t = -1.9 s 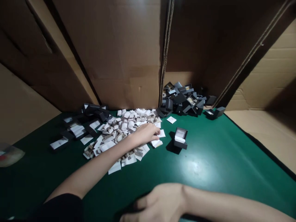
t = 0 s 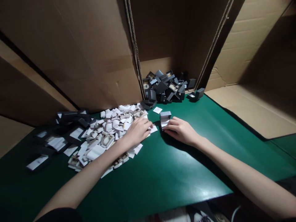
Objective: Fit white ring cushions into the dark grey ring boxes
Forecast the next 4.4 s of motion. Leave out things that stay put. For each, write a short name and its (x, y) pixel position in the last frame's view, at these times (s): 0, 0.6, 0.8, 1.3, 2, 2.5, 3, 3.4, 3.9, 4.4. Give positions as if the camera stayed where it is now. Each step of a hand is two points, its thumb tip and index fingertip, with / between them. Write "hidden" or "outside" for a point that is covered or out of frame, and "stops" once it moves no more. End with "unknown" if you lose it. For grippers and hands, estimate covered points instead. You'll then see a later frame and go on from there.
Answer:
white ring cushion: hidden hidden hidden hidden hidden hidden hidden (134, 113) (158, 118) (161, 128)
left hand: (150, 131)/(151, 130) (136, 132)/(141, 128) (138, 130)/(142, 126) (134, 125)/(139, 120) (132, 128)/(135, 125) (124, 132)/(126, 130) (138, 123)/(138, 117) (135, 117)/(136, 117) (155, 123)/(152, 114) (163, 136)/(159, 122)
right hand: (166, 130)/(165, 131) (171, 124)/(169, 126) (171, 124)/(169, 126) (171, 125)/(169, 127) (170, 128)/(168, 129) (169, 130)/(167, 132) (167, 133)/(164, 134) (167, 133)/(165, 134) (167, 130)/(165, 122) (162, 135)/(161, 124)

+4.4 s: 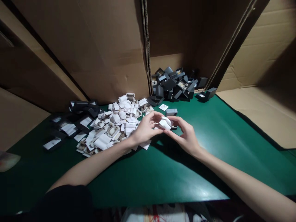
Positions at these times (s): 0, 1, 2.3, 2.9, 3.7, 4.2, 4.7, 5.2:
left hand: (167, 131)/(164, 118) (168, 127)/(167, 123) (165, 122)/(164, 116) (166, 124)/(167, 118) (166, 124)/(160, 119) (169, 128)/(165, 121) stops
right hand: (165, 131)/(166, 120) (171, 128)/(167, 116) (173, 122)/(168, 121) (175, 120)/(170, 120) (172, 124)/(170, 121) (170, 127)/(172, 123) (170, 130)/(171, 125) (172, 129)/(169, 125)

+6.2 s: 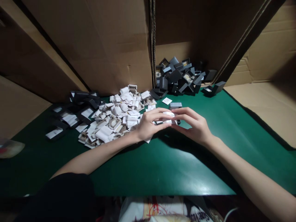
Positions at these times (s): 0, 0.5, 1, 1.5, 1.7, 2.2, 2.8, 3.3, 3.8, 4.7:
dark grey ring box: (176, 110) (176, 110) (176, 110) (176, 111) (174, 112) (171, 115) (172, 117) stops
white ring cushion: (168, 117) (170, 117) (170, 118) (175, 117) (174, 118) (168, 122) (166, 124) stops
left hand: (171, 124)/(174, 119) (170, 124)/(172, 115) (171, 124)/(172, 116) (168, 132)/(175, 122) (168, 130)/(173, 123) (165, 124)/(167, 119) (168, 126)/(170, 126) (165, 125)/(166, 126) (167, 126)/(166, 127) (167, 125)/(168, 124)
right hand: (174, 125)/(172, 121) (174, 124)/(173, 119) (175, 124)/(173, 122) (180, 120)/(177, 119) (178, 122)/(175, 120) (175, 123)/(170, 121) (173, 125)/(168, 123) (172, 123)/(169, 123) stops

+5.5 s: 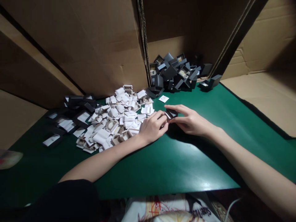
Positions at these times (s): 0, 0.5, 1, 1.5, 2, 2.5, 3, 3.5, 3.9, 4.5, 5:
dark grey ring box: (170, 115) (170, 114) (170, 116) (170, 114) (169, 116) (170, 117) (167, 118) (165, 123) (164, 126) (162, 127) (165, 123)
white ring cushion: hidden hidden (161, 123) (167, 124) (173, 124) (168, 123) (167, 124) (164, 126) (164, 128) (162, 132) (167, 129)
flat white lid pad: (167, 115) (168, 114) (167, 116) (166, 117) (169, 116) (169, 116) (168, 114) (171, 112) (185, 101) (175, 113) (166, 119)
left hand: (166, 123)/(166, 124) (166, 123)/(167, 123) (168, 126)/(166, 126) (168, 129)/(169, 126) (167, 130)/(173, 124) (164, 123)/(166, 118) (162, 120)/(160, 110) (161, 119)/(167, 109) (161, 117)/(167, 111) (158, 123)/(163, 114) (161, 122)/(165, 112)
right hand: (175, 122)/(168, 123) (172, 121)/(170, 122) (174, 123)/(169, 124) (179, 120)/(169, 121) (177, 118)/(171, 118) (172, 123)/(170, 118) (174, 115)/(173, 119) (178, 111)/(176, 113) (186, 103)/(184, 104) (179, 112)/(176, 111) (173, 117)/(167, 115)

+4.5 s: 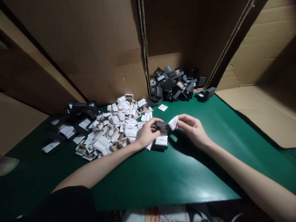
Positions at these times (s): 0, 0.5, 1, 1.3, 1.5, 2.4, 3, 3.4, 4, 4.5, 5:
dark grey ring box: (161, 136) (164, 132) (165, 131) (165, 131) (167, 131) (168, 136) (164, 140) (167, 140) (138, 122) (63, 117) (67, 116)
white ring cushion: (161, 141) (166, 138) (166, 134) (166, 133) (168, 133) (169, 139) (164, 144) (168, 144) (145, 126) hidden hidden
flat white lid pad: (173, 123) (166, 128) (169, 127) (169, 124) (170, 123) (167, 128) (165, 133) (168, 133) (144, 115) hidden hidden
left hand: (158, 132)/(163, 123) (161, 131)/(165, 121) (160, 128)/(159, 113) (161, 127)/(163, 115) (163, 128)/(164, 116) (164, 129)/(162, 124) (161, 129)/(161, 126) (165, 132)/(165, 125) (137, 114)/(139, 107) (70, 119)/(69, 112) (79, 107)/(84, 103)
right hand: (177, 122)/(175, 121) (172, 127)/(166, 125) (175, 126)/(170, 122) (174, 124)/(177, 124) (174, 124)/(172, 119) (167, 127)/(167, 124) (165, 129)/(166, 130) (168, 132)/(167, 130) (174, 130)/(172, 125) (172, 133)/(170, 125) (172, 132)/(169, 130)

